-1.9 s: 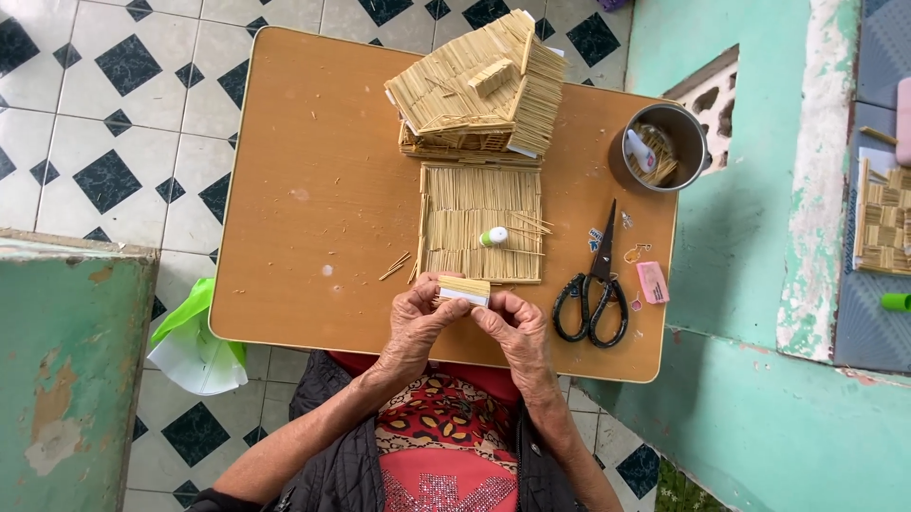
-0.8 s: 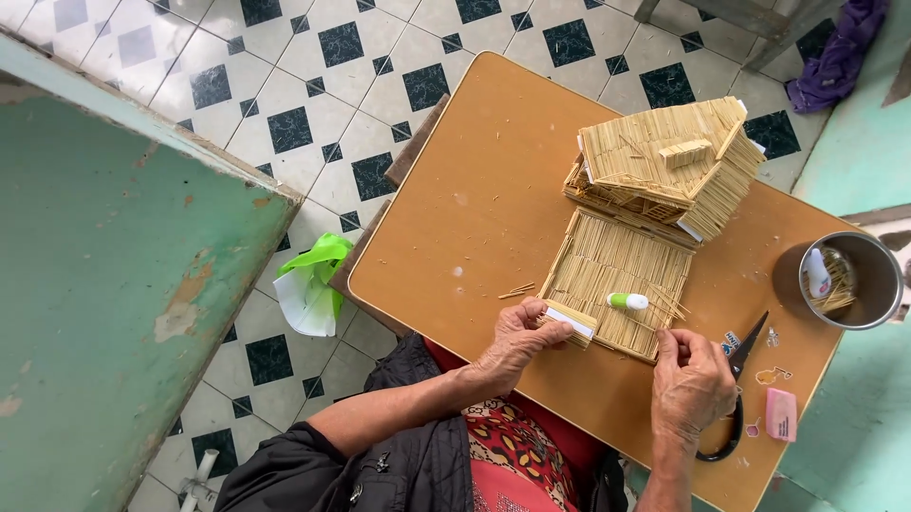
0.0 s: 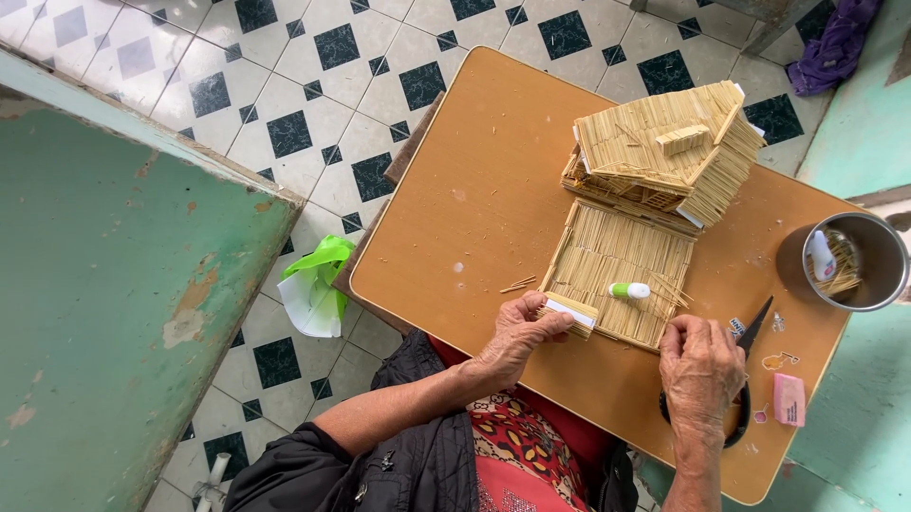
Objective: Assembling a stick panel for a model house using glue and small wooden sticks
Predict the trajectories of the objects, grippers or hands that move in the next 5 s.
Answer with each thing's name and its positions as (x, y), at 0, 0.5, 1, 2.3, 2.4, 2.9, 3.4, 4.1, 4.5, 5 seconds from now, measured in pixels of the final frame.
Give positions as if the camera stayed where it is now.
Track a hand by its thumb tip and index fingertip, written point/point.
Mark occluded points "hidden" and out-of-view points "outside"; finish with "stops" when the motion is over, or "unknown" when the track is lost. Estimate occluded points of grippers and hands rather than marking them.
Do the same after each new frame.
small cylinder of sticks with white paper strip: (571, 314) (587, 312) (608, 323) (601, 286) (604, 287) (617, 286) stops
green and white glue stick: (629, 290) (629, 290) (629, 290) (629, 290) (629, 290) (629, 290) (629, 290) (635, 294) (694, 329) (649, 345)
thin wooden stick: (652, 319) (646, 336) (640, 339) (652, 332) (653, 333) (665, 331) (656, 307) hidden hidden (698, 344)
left hand: (567, 323)/(568, 312) (567, 316)/(563, 313) (581, 327)/(579, 320) (566, 297)/(572, 290) (568, 303)/(574, 292) (580, 318)/(602, 264) (617, 311)/(621, 267) (628, 291)/(627, 283) (696, 339)/(703, 306) (649, 322)/(658, 319)
right hand: (675, 326)/(677, 330) (666, 340)/(666, 346) (663, 346)/(654, 348) (661, 354)/(668, 350) (663, 354)/(669, 349) (673, 353)/(682, 347) (659, 315)/(673, 306) (651, 313)/(666, 310) (759, 371)/(758, 359) (720, 354)/(709, 354)

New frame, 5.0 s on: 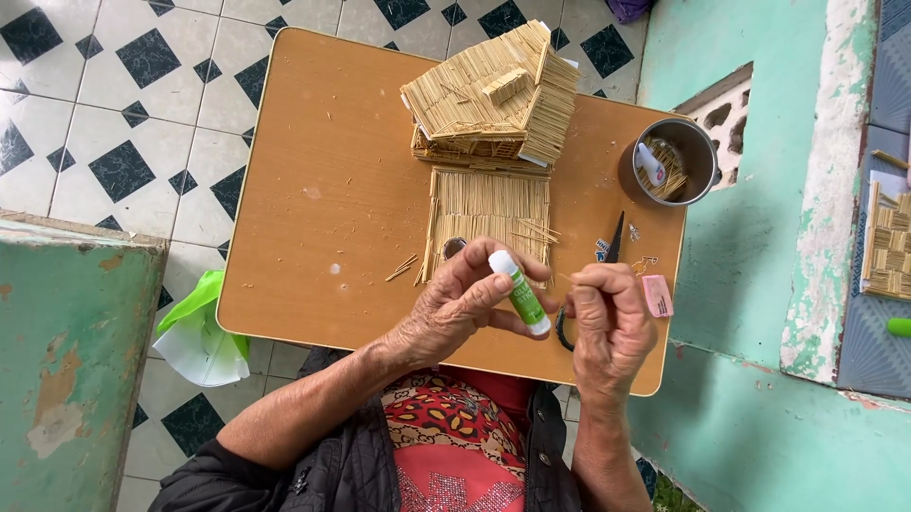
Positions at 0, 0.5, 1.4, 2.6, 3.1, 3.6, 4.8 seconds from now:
green and white glue stick: (520, 293) (506, 300) (501, 305) (511, 301) (511, 303) (512, 307) (499, 307)
thin wooden stick: (565, 277) (537, 285) (524, 290) (511, 298) stops
left hand: (511, 272)/(524, 265) (513, 304)/(518, 286) (510, 304)/(512, 288) (517, 315)/(521, 291) (520, 316)/(521, 292) (524, 320)/(520, 292) (519, 323)/(513, 292)
right hand: (583, 281)/(576, 283) (556, 281)/(555, 283) (544, 286)/(545, 287) (543, 296)/(546, 300) (544, 306)/(547, 306) stops

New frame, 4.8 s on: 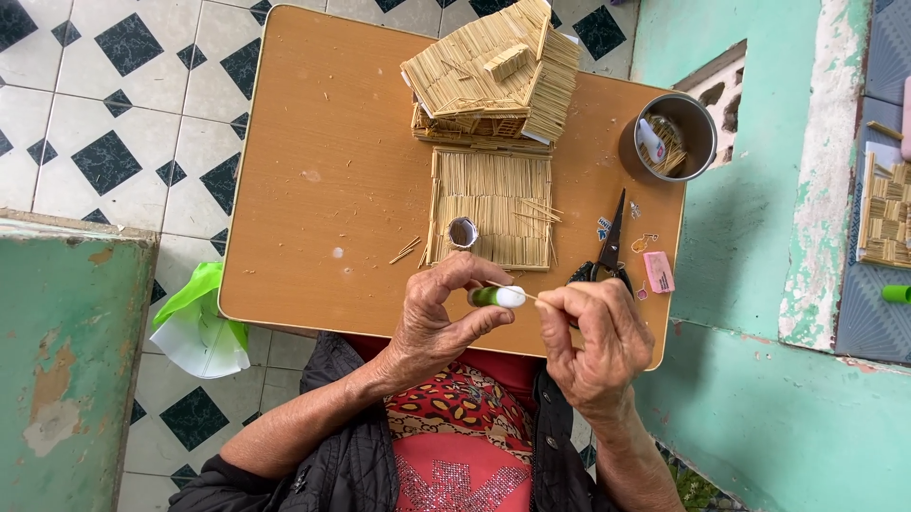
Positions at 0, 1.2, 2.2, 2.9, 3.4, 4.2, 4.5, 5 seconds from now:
thin wooden stick: (514, 290) (507, 285) (506, 292) (516, 297) (525, 292) (532, 272) (529, 274) (516, 295)
left hand: (518, 313)/(511, 282) (515, 307)/(481, 291) (514, 301)/(480, 286) (514, 303)/(489, 285) (500, 287)/(514, 283) (492, 293)/(503, 281) (496, 294)/(506, 282) (510, 316)/(492, 282)
right hand: (542, 300)/(545, 299) (530, 289)/(535, 298) (530, 300)/(531, 308) (532, 295)/(533, 306) (540, 291)/(540, 297) (559, 282)/(560, 291) (554, 285)/(557, 296) (530, 292)/(533, 300)

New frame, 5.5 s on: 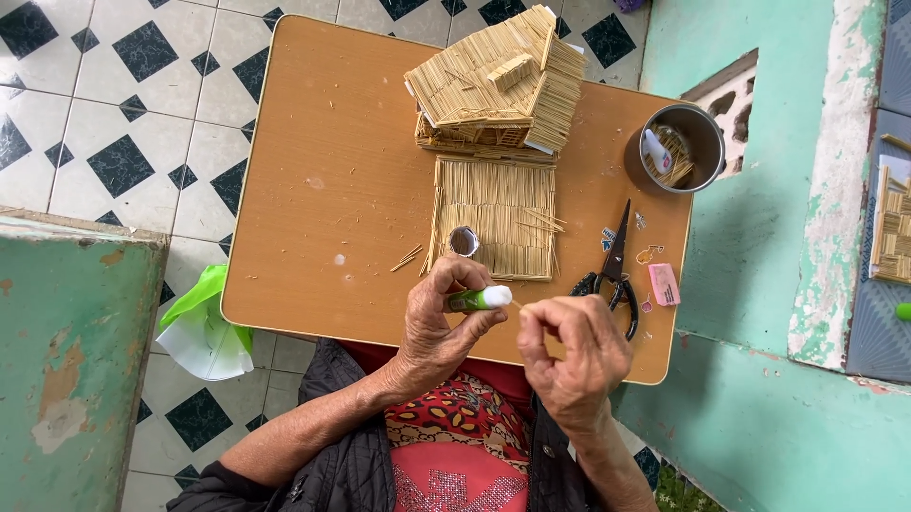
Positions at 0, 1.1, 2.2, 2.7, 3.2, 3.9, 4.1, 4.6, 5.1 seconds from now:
small cylinder of sticks with white paper strip: (463, 242) (463, 242) (463, 242) (463, 242) (449, 246) (464, 281) (467, 284) (474, 288) (478, 288)
green and white glue stick: (480, 299) (388, 229) (402, 192) stops
thin wooden stick: (514, 302) (584, 281) (547, 288) (533, 291) (517, 290) (481, 300) stops
left hand: (506, 315)/(486, 292) (403, 242)/(418, 225) (381, 220)/(365, 186) (460, 276)/(454, 255) (458, 266)/(455, 258) (472, 309)/(475, 286) (475, 313)/(480, 289) stops
right hand: (529, 306)/(532, 314) (593, 302)/(588, 310) (553, 312)/(554, 310) (538, 314)/(539, 311) (525, 311)/(530, 308) (503, 315)/(512, 310) (505, 317)/(511, 312) (508, 319)/(518, 312) (509, 318)/(520, 311)

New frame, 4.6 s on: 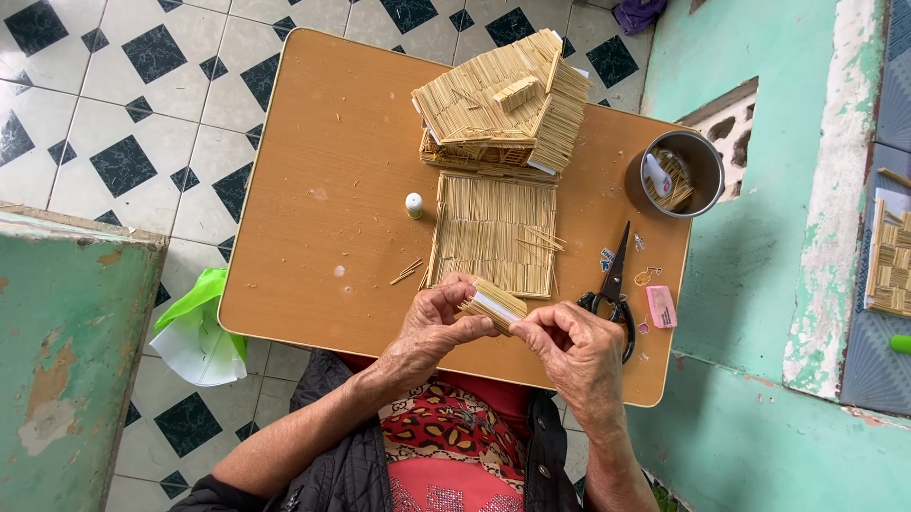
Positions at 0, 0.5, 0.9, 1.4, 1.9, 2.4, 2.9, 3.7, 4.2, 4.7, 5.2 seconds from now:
left hand: (486, 329)/(494, 306) (488, 328)/(493, 304) (493, 317)/(487, 303) (493, 312)/(485, 302) (497, 317)/(489, 313) (487, 304)/(486, 312) (482, 303)/(483, 318) (482, 295)/(473, 312) (486, 296)/(483, 309) (492, 298)/(493, 306) (497, 303)/(486, 318)
right hand: (515, 333)/(526, 327) (516, 332)/(527, 326) (526, 311)/(532, 326) (528, 315)/(522, 328) (520, 310)/(523, 327) (519, 315)/(526, 330) (519, 314)/(523, 327) (523, 318)/(522, 321) (518, 313)/(520, 322) (512, 315)/(516, 321) (506, 314)/(511, 322)

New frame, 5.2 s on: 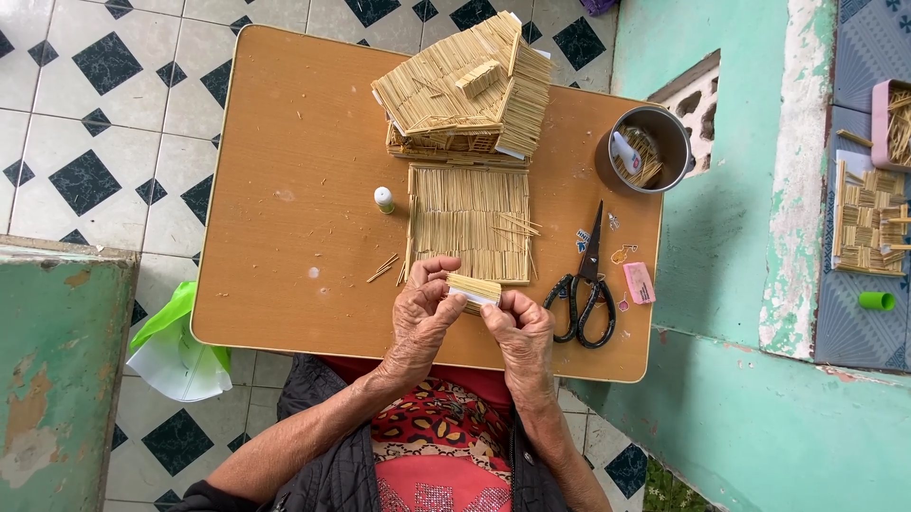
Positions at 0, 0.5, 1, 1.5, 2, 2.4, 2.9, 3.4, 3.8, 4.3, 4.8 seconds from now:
small cylinder of sticks with white paper strip: (474, 292) (478, 290) (447, 285) (448, 289) (455, 291) stops
left hand: (471, 296)/(462, 311) (480, 306)/(474, 298) (449, 291)/(444, 284) (446, 295)/(443, 289) (452, 296)/(446, 291) (454, 299)/(447, 288) (453, 301)/(446, 289) (453, 300)/(445, 286) (453, 302)/(447, 291) stops
right hand: (484, 306)/(489, 313) (492, 303)/(494, 305) (548, 273)/(548, 271) (536, 266)/(540, 274) (537, 270)/(545, 279) (540, 271)/(546, 279) (537, 270)/(543, 279) (537, 268)/(542, 279) (542, 267)/(543, 265) (543, 268)/(547, 269) (545, 267)/(549, 272)

